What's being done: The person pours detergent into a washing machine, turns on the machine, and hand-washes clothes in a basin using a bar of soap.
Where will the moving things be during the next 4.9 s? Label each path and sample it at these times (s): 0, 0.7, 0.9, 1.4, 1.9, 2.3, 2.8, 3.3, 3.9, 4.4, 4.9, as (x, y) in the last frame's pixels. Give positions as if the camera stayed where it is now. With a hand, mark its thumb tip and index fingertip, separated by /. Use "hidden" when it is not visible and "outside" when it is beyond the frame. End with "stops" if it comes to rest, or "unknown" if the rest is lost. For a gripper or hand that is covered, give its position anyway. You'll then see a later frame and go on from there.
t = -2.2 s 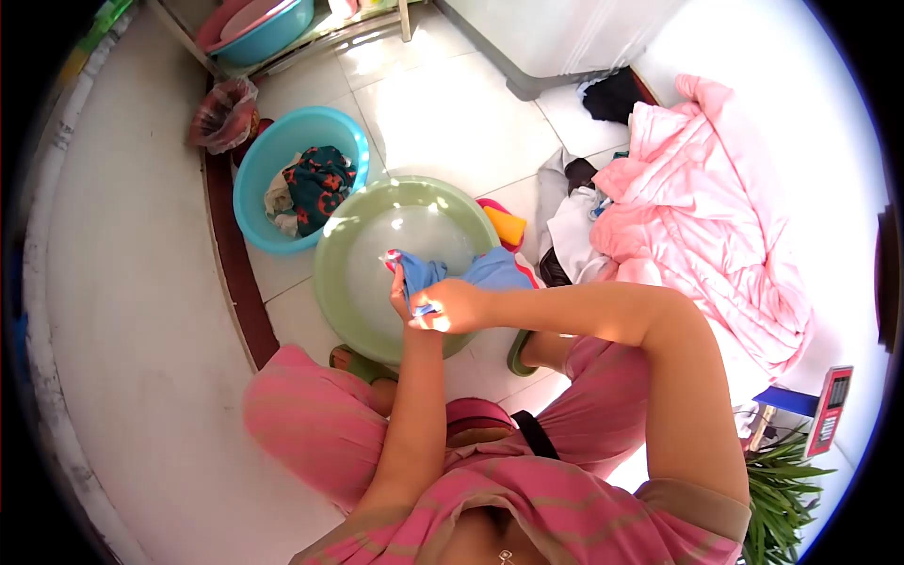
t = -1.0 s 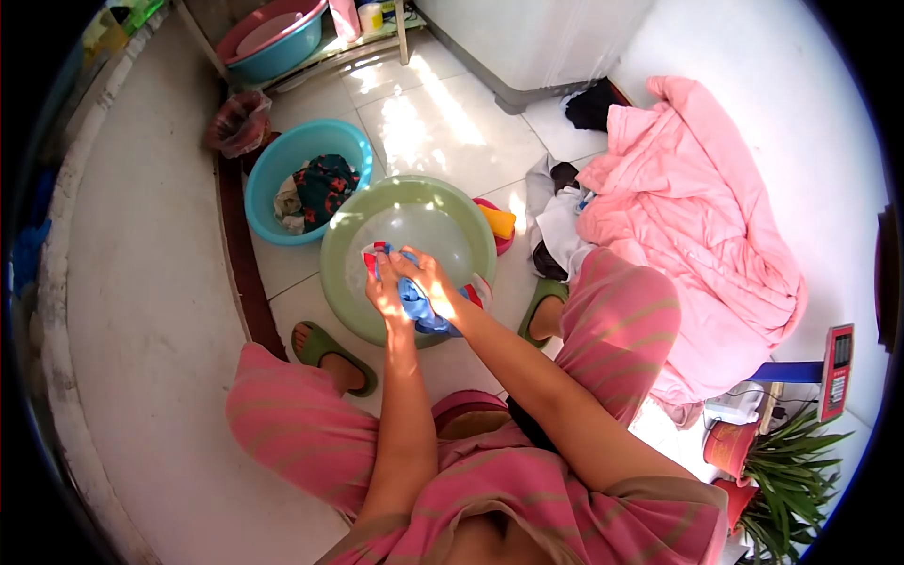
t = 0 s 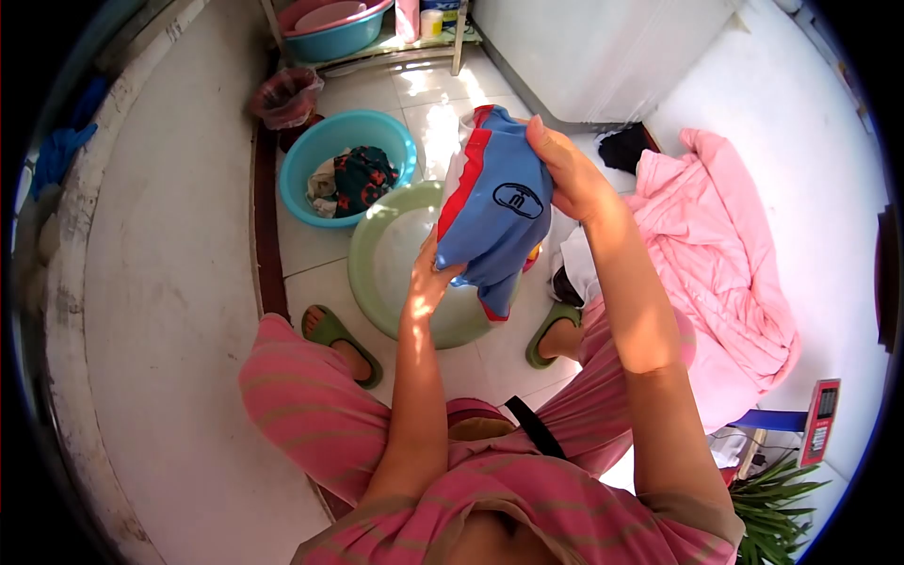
blue garment with red and white trim: (494, 205) (500, 221) (458, 283) (454, 268) (448, 260) (446, 249) (438, 274) (439, 240) (411, 277) (410, 264) (442, 272)
yellow bar of soap: (533, 256) (533, 256) (533, 256) (533, 256) (522, 227) (550, 206) (448, 212) (410, 284) (481, 300) (512, 287) (510, 315)
left hand: (461, 265)/(442, 228) (401, 248)/(416, 264) (424, 255)/(435, 269) (418, 263)/(442, 249) (408, 257)/(429, 242) (411, 242)/(439, 224) (422, 245)/(439, 224) (442, 261)/(440, 231) (439, 263)/(423, 249) (443, 238)/(436, 227) (435, 240)/(458, 218)
right hand: (536, 113)/(487, 127) (541, 131)/(500, 150) (436, 226)/(411, 234) (530, 233)/(527, 219) (515, 251)/(508, 219) (539, 220)/(559, 199) (431, 227)/(441, 193) (410, 297)/(402, 260) (483, 317)/(460, 290) (515, 313)/(487, 276) (514, 316)/(481, 300)

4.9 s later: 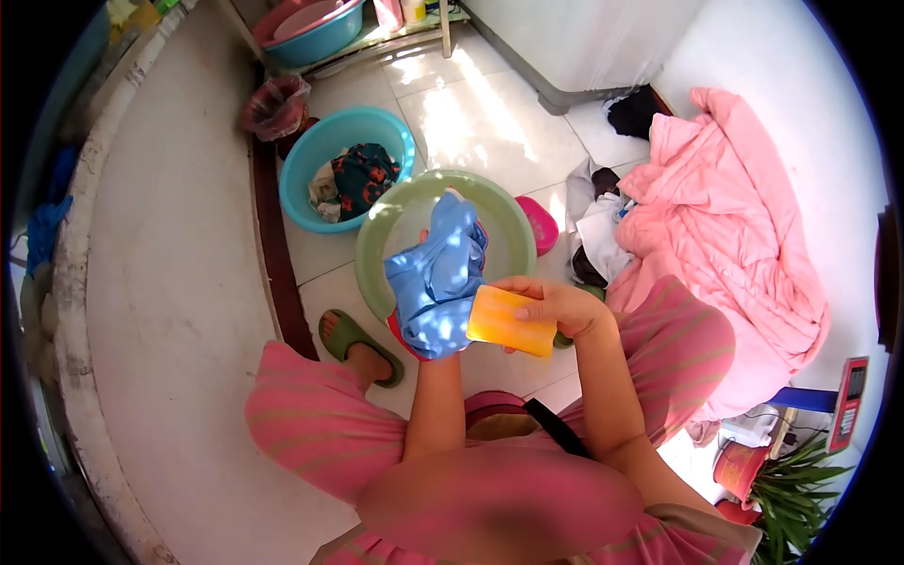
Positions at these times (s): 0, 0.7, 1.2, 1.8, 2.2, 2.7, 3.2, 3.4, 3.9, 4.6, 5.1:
blue garment with red and white trim: (436, 280) (435, 278) (434, 283) (429, 292) (441, 312) (447, 298) (451, 296) (453, 257) (463, 303) (445, 294) (454, 293)
yellow bar of soap: (513, 321) (466, 311) (518, 221) (430, 273) (422, 289) (481, 216) (491, 209) (429, 294) (463, 210) (461, 263) (482, 219)
left hand: (424, 246)/(448, 218) (420, 254)/(446, 235) (420, 259)/(443, 238) (432, 262)/(451, 241) (429, 270)/(441, 248) (412, 279)/(420, 242) (409, 277)/(415, 235) (410, 273)/(415, 233) (444, 266)/(474, 243) (430, 267)/(452, 243) (423, 271)/(445, 244)
right hand: (517, 321)/(484, 303) (442, 325)/(479, 263) (509, 194)/(494, 179) (432, 283)/(445, 209) (424, 296)/(443, 223) (468, 222)/(482, 191) (476, 220)/(489, 185) (429, 301)/(422, 255) (454, 235)/(458, 192) (439, 291)/(441, 246) (463, 233)/(481, 202)

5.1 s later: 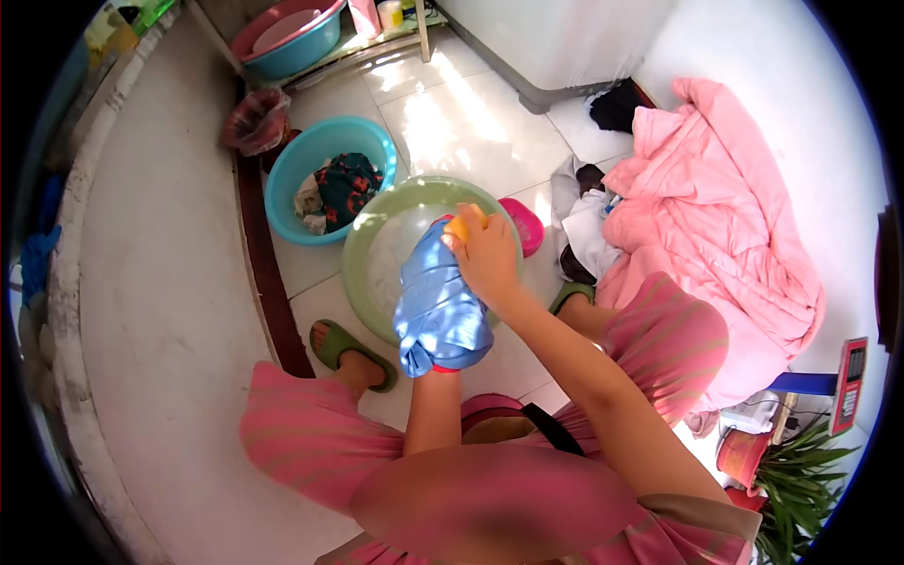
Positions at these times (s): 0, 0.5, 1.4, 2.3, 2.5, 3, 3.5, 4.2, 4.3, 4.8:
blue garment with red and white trim: (439, 301) (443, 262) (428, 291) (425, 281) (410, 295) (419, 280) (424, 266) (404, 300) (412, 287) (410, 299)
yellow bar of soap: (462, 226) (426, 276) (527, 229) stops
left hand: (406, 281)/(428, 252) (454, 250)/(459, 242) (426, 271)/(436, 256) (410, 286)/(434, 269) (413, 281)/(429, 265) (401, 265)/(417, 252) (395, 265)/(432, 242) (389, 282)/(408, 289) (406, 271)/(426, 261) (374, 279)/(398, 263)
right hand: (445, 241)/(462, 208) (418, 295)/(426, 255) (415, 280)/(389, 227) (407, 350)/(402, 333) (414, 294)/(422, 279) (419, 243)/(433, 240) (412, 227)/(429, 217) (393, 355)/(403, 342) (424, 269)/(440, 266) (401, 353)/(394, 344)

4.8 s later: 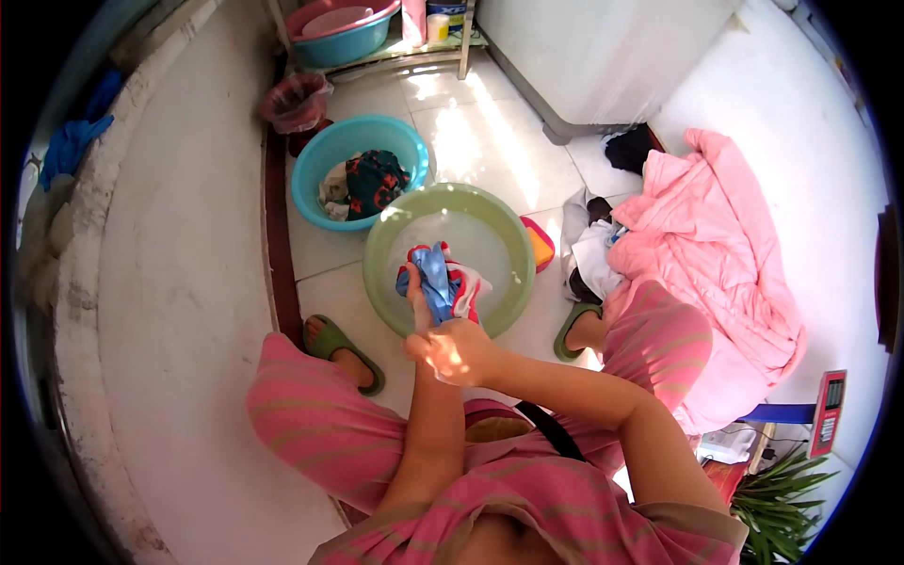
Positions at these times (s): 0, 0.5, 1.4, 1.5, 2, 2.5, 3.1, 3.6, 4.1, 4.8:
blue garment with red and white trim: (442, 285) (440, 272) (444, 277) (477, 283) (455, 268) (486, 265) (467, 287) (465, 295) (484, 280) (483, 265)
left hand: (407, 263)/(433, 252) (445, 259)/(463, 247) (447, 271)/(466, 252) (455, 257)/(476, 237) (452, 255)/(477, 234) (429, 249)/(468, 231) (446, 270)/(474, 257) (432, 278)/(463, 232) (401, 258)/(400, 249) (465, 265)/(490, 256)
right hand: (427, 335)/(423, 325) (462, 256)/(468, 260) (447, 268)/(458, 259) (465, 225)/(479, 221) (434, 281)/(458, 277) (494, 202)/(493, 210) (438, 291)/(454, 284) (485, 316)/(486, 309) (553, 227)/(536, 216) (473, 242)/(494, 239)

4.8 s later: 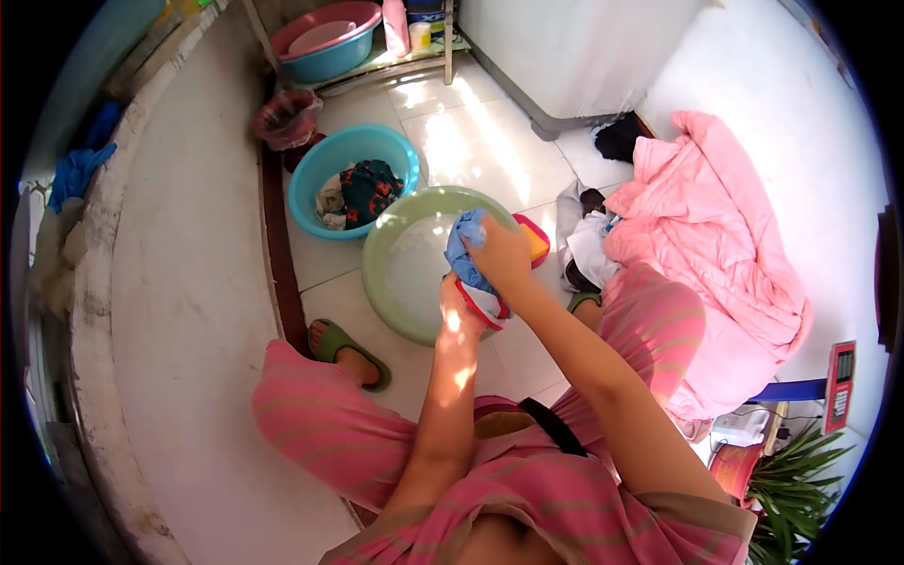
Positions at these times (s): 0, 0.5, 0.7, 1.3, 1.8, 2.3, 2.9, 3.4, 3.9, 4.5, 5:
blue garment with red and white trim: (473, 261) (491, 248) (475, 222) (451, 270) (481, 239) (495, 262) (465, 289) (477, 293) (506, 289) (445, 271) (497, 290)
left hand: (456, 263)/(480, 252) (450, 255)/(475, 241) (435, 263)/(463, 256) (451, 260)/(482, 250) (455, 269)/(480, 268) (454, 255)/(450, 237) (429, 271)/(448, 267) (454, 266)/(471, 258) (476, 257)/(478, 247) (386, 254)/(418, 226) (445, 252)/(477, 244)
right hand: (460, 239)/(481, 234) (494, 183)/(490, 188) (481, 181)/(482, 179) (457, 262)/(475, 256) (480, 215)/(482, 201) (497, 216)/(492, 207) (429, 319)/(438, 303) (451, 275)/(462, 269) (483, 265)/(473, 244) (477, 267)/(462, 230) (451, 259)/(460, 251)

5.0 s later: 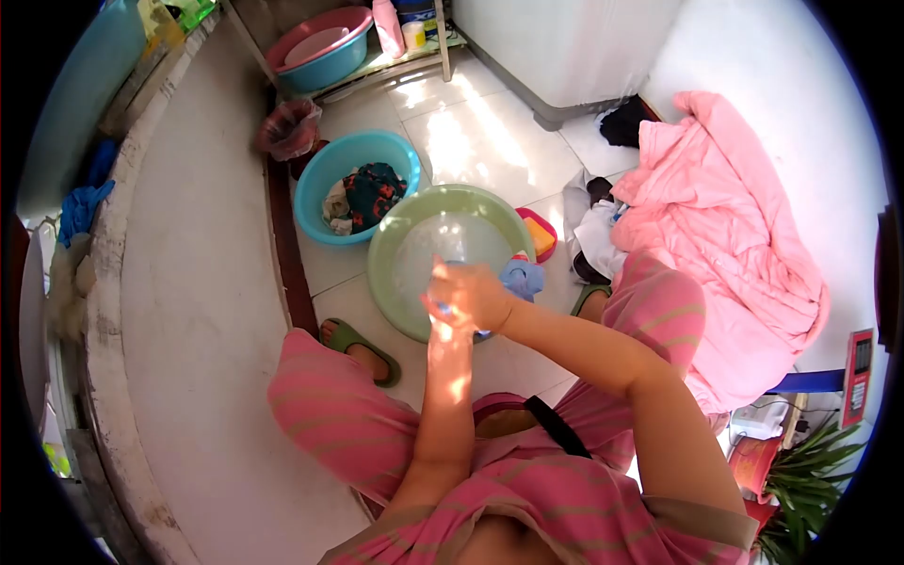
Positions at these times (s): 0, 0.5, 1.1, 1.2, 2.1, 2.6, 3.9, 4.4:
blue garment with red and white trim: (492, 290) (484, 287) (477, 269) (470, 275) (488, 281) (492, 268) (433, 279) (464, 306)
left hand: (436, 254)/(468, 244) (461, 257)/(476, 248) (432, 241)/(456, 239) (459, 255)/(474, 253) (471, 260)/(490, 258) (476, 250)/(495, 244) (355, 264)/(376, 244) (449, 289)/(466, 276)
right hand: (443, 261)/(454, 252) (468, 232)/(481, 237) (468, 184)/(469, 207) (452, 219)/(458, 230) (454, 232)/(469, 231) (462, 217)/(485, 224) (476, 240)/(475, 233) (436, 365)/(437, 351)

